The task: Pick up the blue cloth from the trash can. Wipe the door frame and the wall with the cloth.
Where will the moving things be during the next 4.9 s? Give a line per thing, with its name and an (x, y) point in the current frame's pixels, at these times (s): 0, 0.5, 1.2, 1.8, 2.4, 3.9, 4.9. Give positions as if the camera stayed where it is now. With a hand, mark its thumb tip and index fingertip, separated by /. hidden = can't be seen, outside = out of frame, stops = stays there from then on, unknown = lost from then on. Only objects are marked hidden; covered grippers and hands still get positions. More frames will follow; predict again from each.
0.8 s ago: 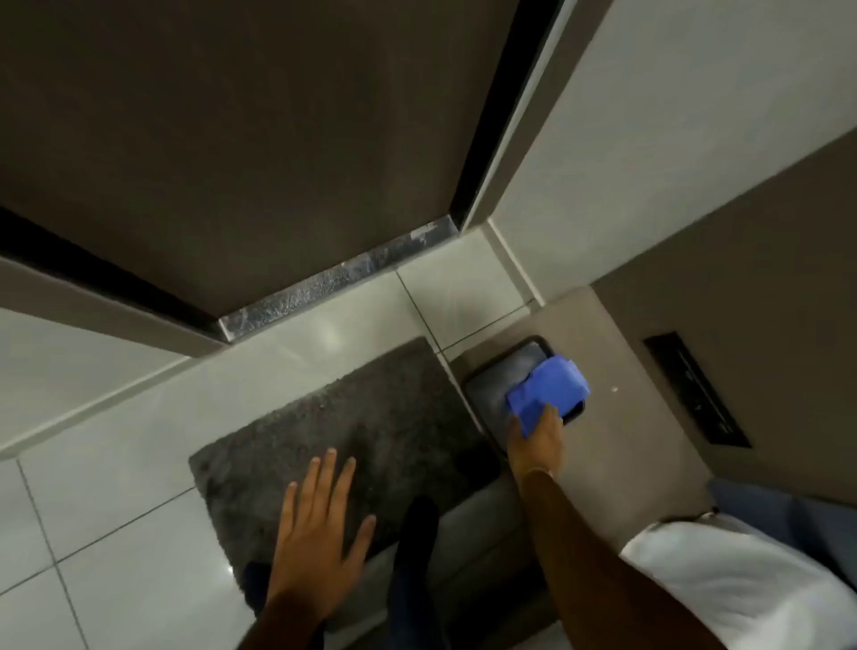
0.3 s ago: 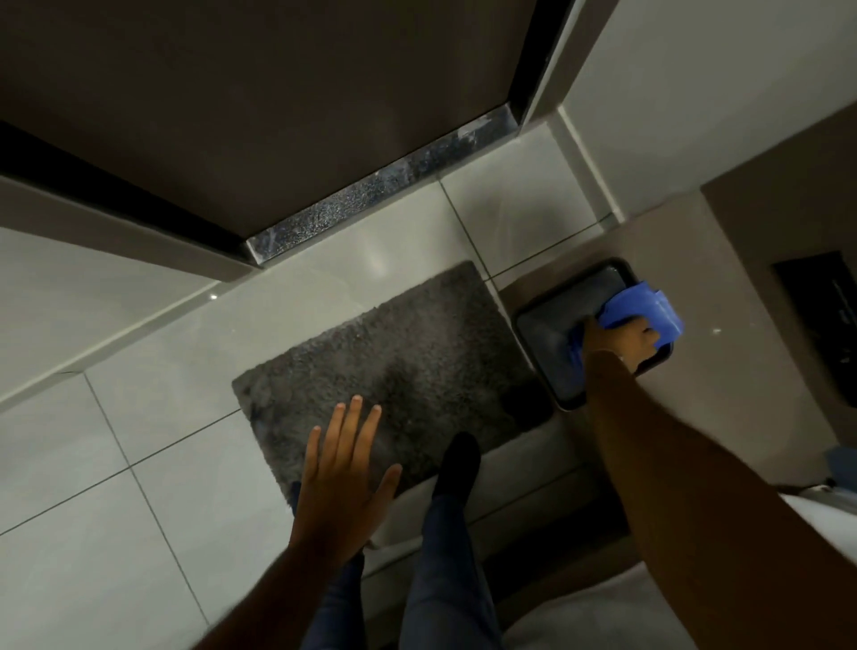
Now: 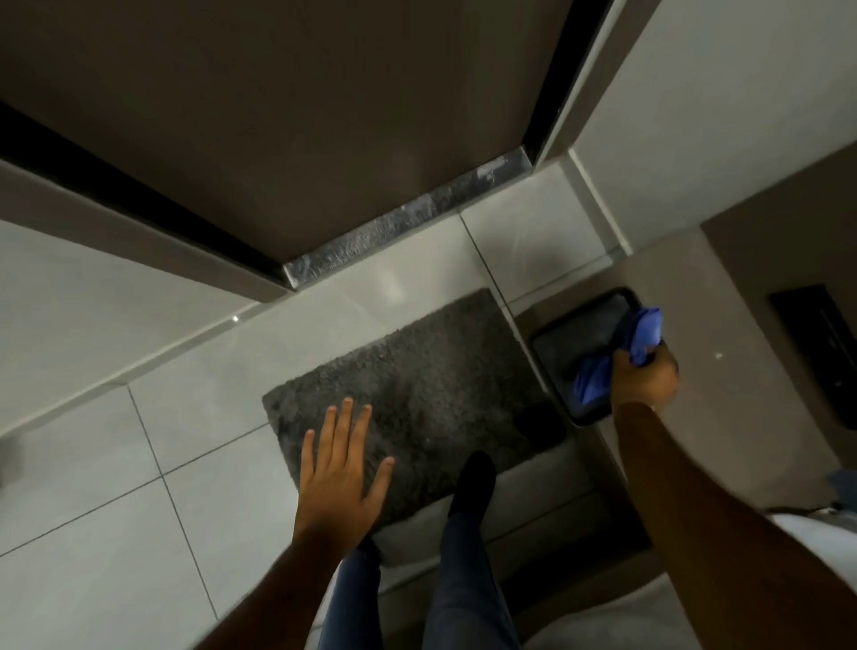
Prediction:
blue cloth: (625, 352) (236, 307) hidden hidden hidden hidden hidden
left hand: (388, 459)/(361, 406) outside unknown
right hand: (625, 357)/(636, 362) (254, 333)/(253, 330) unknown

